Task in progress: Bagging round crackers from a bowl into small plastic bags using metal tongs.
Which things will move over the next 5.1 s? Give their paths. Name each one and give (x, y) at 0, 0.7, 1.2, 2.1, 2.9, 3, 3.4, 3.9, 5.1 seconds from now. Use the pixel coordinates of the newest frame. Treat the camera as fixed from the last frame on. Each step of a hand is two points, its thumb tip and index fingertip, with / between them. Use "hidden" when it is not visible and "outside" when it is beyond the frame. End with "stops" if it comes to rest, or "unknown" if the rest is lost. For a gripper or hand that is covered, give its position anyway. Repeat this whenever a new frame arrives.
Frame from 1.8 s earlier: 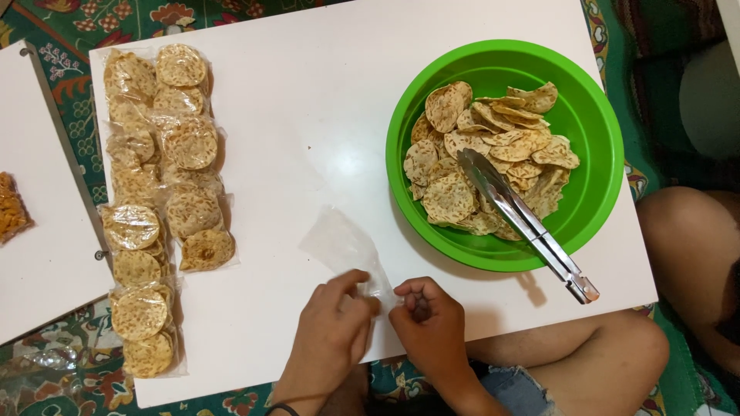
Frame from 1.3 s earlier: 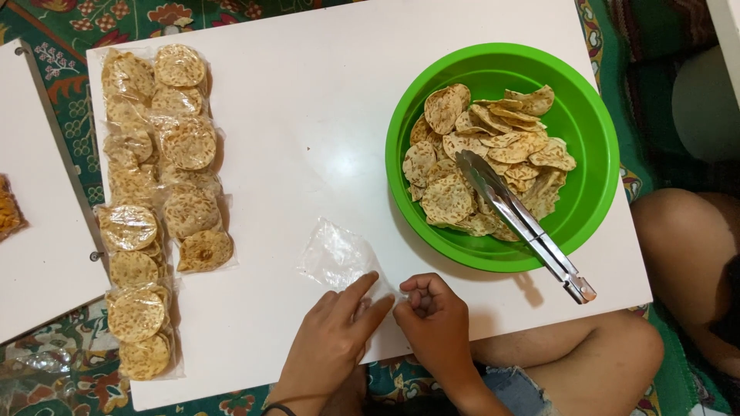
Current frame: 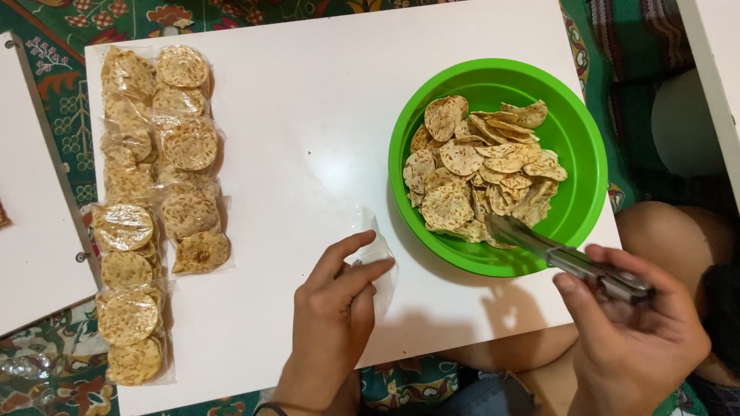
metal tongs: (567, 258) (561, 226) (557, 234) (566, 262) (566, 255) (564, 255) (574, 241) (563, 230) (584, 251)
left hand: (363, 289)/(391, 265) (361, 284)/(384, 246) stops
right hand: (568, 283)/(617, 261) (544, 242)/(578, 205) (540, 248)/(575, 202) (694, 280)/(584, 249) (673, 271)/(610, 250) (673, 273)/(616, 254) (655, 281)/(638, 265) (551, 300)/(614, 221) (538, 263)/(584, 229)

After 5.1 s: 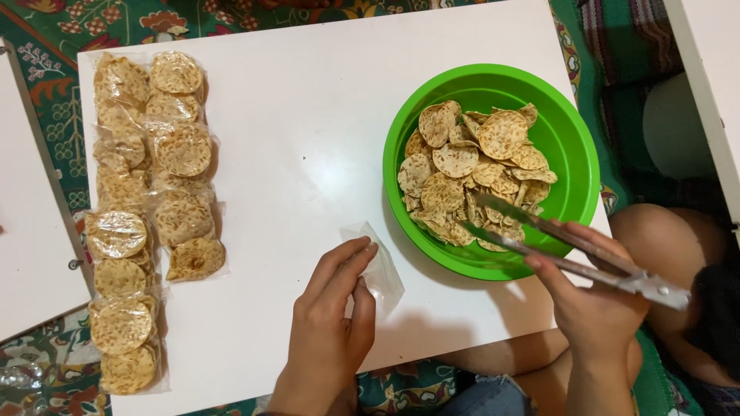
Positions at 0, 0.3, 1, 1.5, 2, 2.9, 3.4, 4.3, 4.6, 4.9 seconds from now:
metal tongs: (572, 251) (574, 214) (555, 224) (611, 260) (507, 356) (476, 337) (497, 344) (443, 327) (407, 333) (417, 324)
small clear plastic bag: (376, 268) (375, 269) (376, 269) (372, 262) (358, 243) (309, 213) (342, 241) (382, 259) (362, 270) (382, 281)
round cracker: (502, 134) (502, 134) (501, 134) (481, 200) (384, 279) (378, 246) (361, 260) (374, 239) (353, 259) (362, 244)
left hand: (363, 287)/(373, 249) (361, 291)/(373, 250) (358, 290)/(368, 249) (356, 285)/(360, 244) (359, 288)/(357, 247) (379, 284)/(374, 252) (369, 276)/(381, 255) (286, 272)/(262, 248) (340, 244)/(351, 219) (385, 283)/(392, 239)
right hand: (529, 264)/(572, 229) (528, 229)/(581, 190) (522, 220)/(555, 199) (660, 288)/(688, 271) (508, 400)/(553, 350) (462, 367)/(516, 342) (474, 366)/(520, 342) (435, 362)/(452, 345) (408, 373)/(423, 371) (435, 373)/(432, 361)

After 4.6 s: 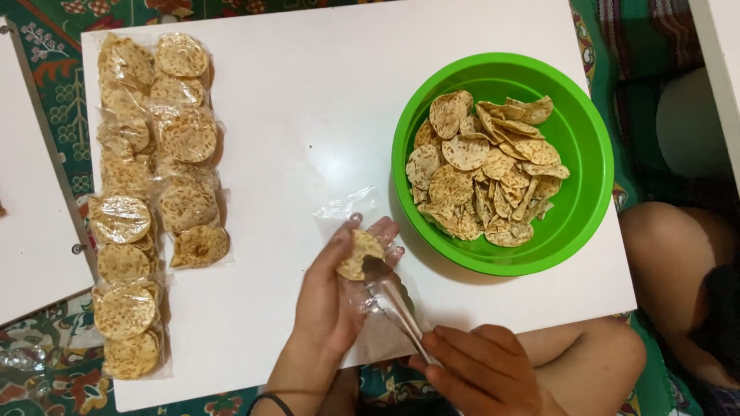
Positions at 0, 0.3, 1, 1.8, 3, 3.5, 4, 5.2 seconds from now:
metal tongs: (413, 329) (423, 321) (415, 330) (595, 359) (625, 257) (624, 215) (618, 218) (624, 227)
small clear plastic bag: (368, 266) (389, 277) (387, 284) (353, 270) (365, 277) stops
round cracker: (360, 254) (369, 239) (361, 248) (314, 248) stops
curled cracker: hidden hidden hidden hidden hidden hidden (479, 229) (499, 234)
left hand: (347, 239)/(357, 213) (392, 279)/(399, 235) (368, 246)/(382, 219) (296, 247)/(315, 210) (299, 252)/(310, 202) (298, 255)/(307, 203) (300, 255)/(311, 205) (294, 254)/(304, 202)
right hand: (413, 370)/(429, 369) (441, 370)/(438, 359) (432, 378)/(433, 365) (592, 386)/(646, 349) (606, 254)/(638, 239) (589, 249)/(629, 196) (589, 256)/(607, 203) (620, 236)/(656, 213)

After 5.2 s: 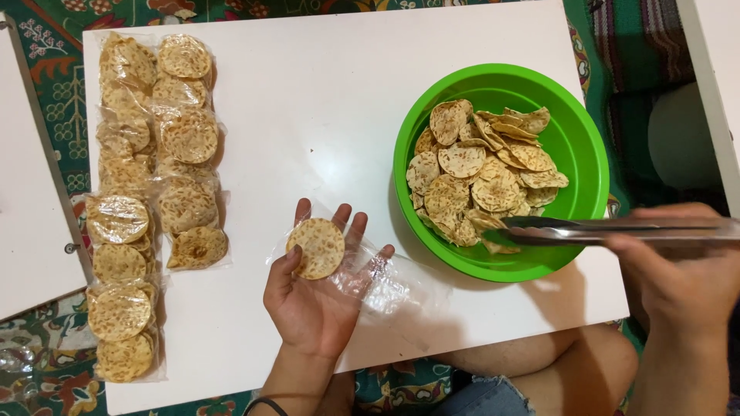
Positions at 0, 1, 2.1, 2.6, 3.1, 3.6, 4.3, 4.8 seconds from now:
metal tongs: (619, 232) (491, 308) (486, 309) (482, 307) (479, 303) (484, 306) (491, 315) (485, 302)
small clear plastic bag: (361, 277) (373, 284) (370, 274) (389, 265) (383, 277) (378, 271) (374, 270) (397, 273)
round cracker: (316, 248) (350, 253) (349, 241) (355, 244) (356, 252) (337, 245) (355, 247) (372, 251)
curled cracker: (497, 237) (371, 301) (369, 283) (366, 270) (364, 270) (357, 269) (363, 276) (373, 260)
left hand: (295, 252)/(305, 200) (371, 271)/(356, 203) (368, 254)/(373, 212) (380, 271)/(383, 212) (383, 265)/(371, 212) (350, 250)/(338, 203) (354, 244)/(353, 207) (388, 256)/(395, 230)
right hand: (615, 242)/(650, 220) (494, 313)/(493, 299) (494, 317)/(501, 305) (489, 316)/(494, 300) (485, 309)/(489, 290) (495, 312)/(497, 295) (487, 326)/(504, 303) (491, 308)/(498, 288)

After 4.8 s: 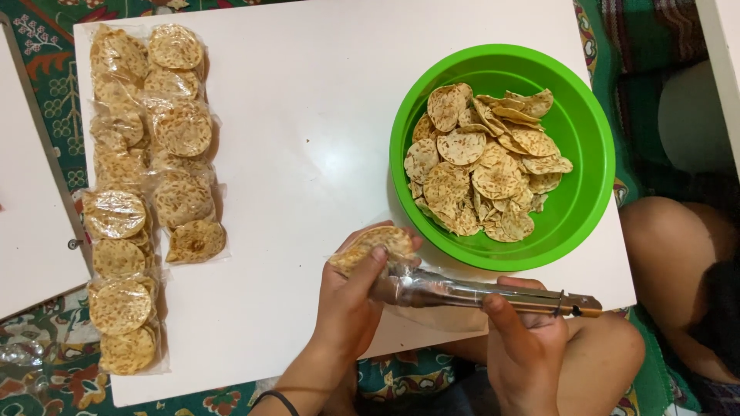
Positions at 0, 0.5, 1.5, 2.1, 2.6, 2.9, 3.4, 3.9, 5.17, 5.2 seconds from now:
metal tongs: (488, 296) (496, 299) (511, 316) (502, 319) (595, 299) (570, 275) (566, 279) (614, 274) (545, 243) (548, 244)
small clear plastic bag: (395, 268) (382, 254) (380, 260) (384, 264) (372, 261) (379, 263) stops
round cracker: (370, 246) (353, 231) (346, 231) (360, 235) (338, 228) (345, 227) (353, 229) (349, 230) stops
curled cracker: (372, 254) (356, 257) (344, 256) (346, 262) (331, 258) (336, 254) (343, 256) stops
left hand: (385, 251)/(394, 224) (359, 245)/(346, 195) (352, 245)/(343, 199) (367, 253)/(359, 205) (331, 247)/(347, 219) (339, 243)/(353, 218) (353, 247)/(355, 222) (338, 248)/(347, 224) stops
right hand: (494, 303)/(501, 281) (495, 308)/(511, 293) (507, 330)/(533, 314) (488, 336)/(518, 314) (571, 299)/(624, 303) (537, 272)/(583, 268) (527, 281)/(564, 247) (572, 268)/(619, 233) (499, 261)/(525, 214) (499, 261)/(524, 214)

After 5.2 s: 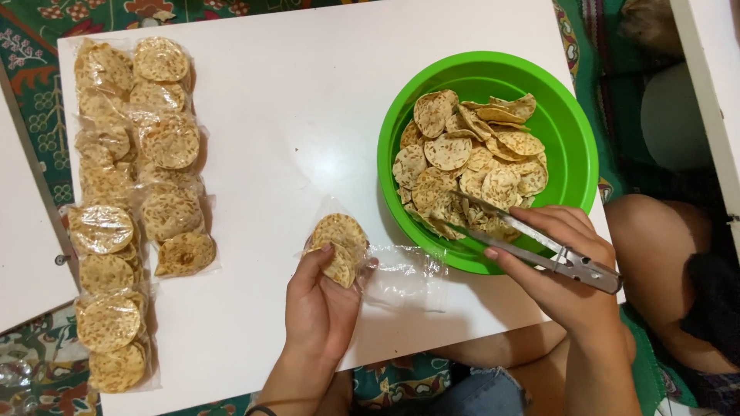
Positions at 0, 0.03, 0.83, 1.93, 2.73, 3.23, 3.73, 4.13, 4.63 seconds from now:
metal tongs: (532, 243) (535, 243) (557, 246) (592, 305) (520, 301) (515, 296) (503, 300) (514, 306) (550, 305)
small clear plastic bag: (372, 266) (373, 266) (371, 266) (366, 261) (369, 267) (370, 254) (372, 264) (359, 253) (362, 256)
round cracker: (340, 237) (339, 238) (339, 239) (337, 232) (336, 225) (329, 228) (343, 232) (325, 224) (330, 224)
curled cracker: (335, 265) (336, 266) (335, 266) (333, 260) (326, 255) (322, 254) (328, 259) (312, 251) (317, 251)
round cracker: (436, 192) (436, 192) (433, 196) (433, 280) (374, 276) (373, 264) (358, 268) stops
left hand: (327, 252)/(339, 229) (327, 252)/(339, 229) (328, 252)/(338, 229) (333, 254)/(335, 222) (359, 262)/(322, 208) (364, 265)/(320, 211) (378, 279)/(308, 207) (364, 264)/(300, 207) (370, 269)/(306, 206)
right hand: (489, 262)/(511, 214) (488, 262)/(511, 214) (514, 252)/(530, 226) (604, 322)/(591, 290) (517, 314)/(514, 288) (515, 307)/(505, 276) (499, 313)/(490, 285) (512, 321)/(503, 285) (545, 312)/(539, 285)

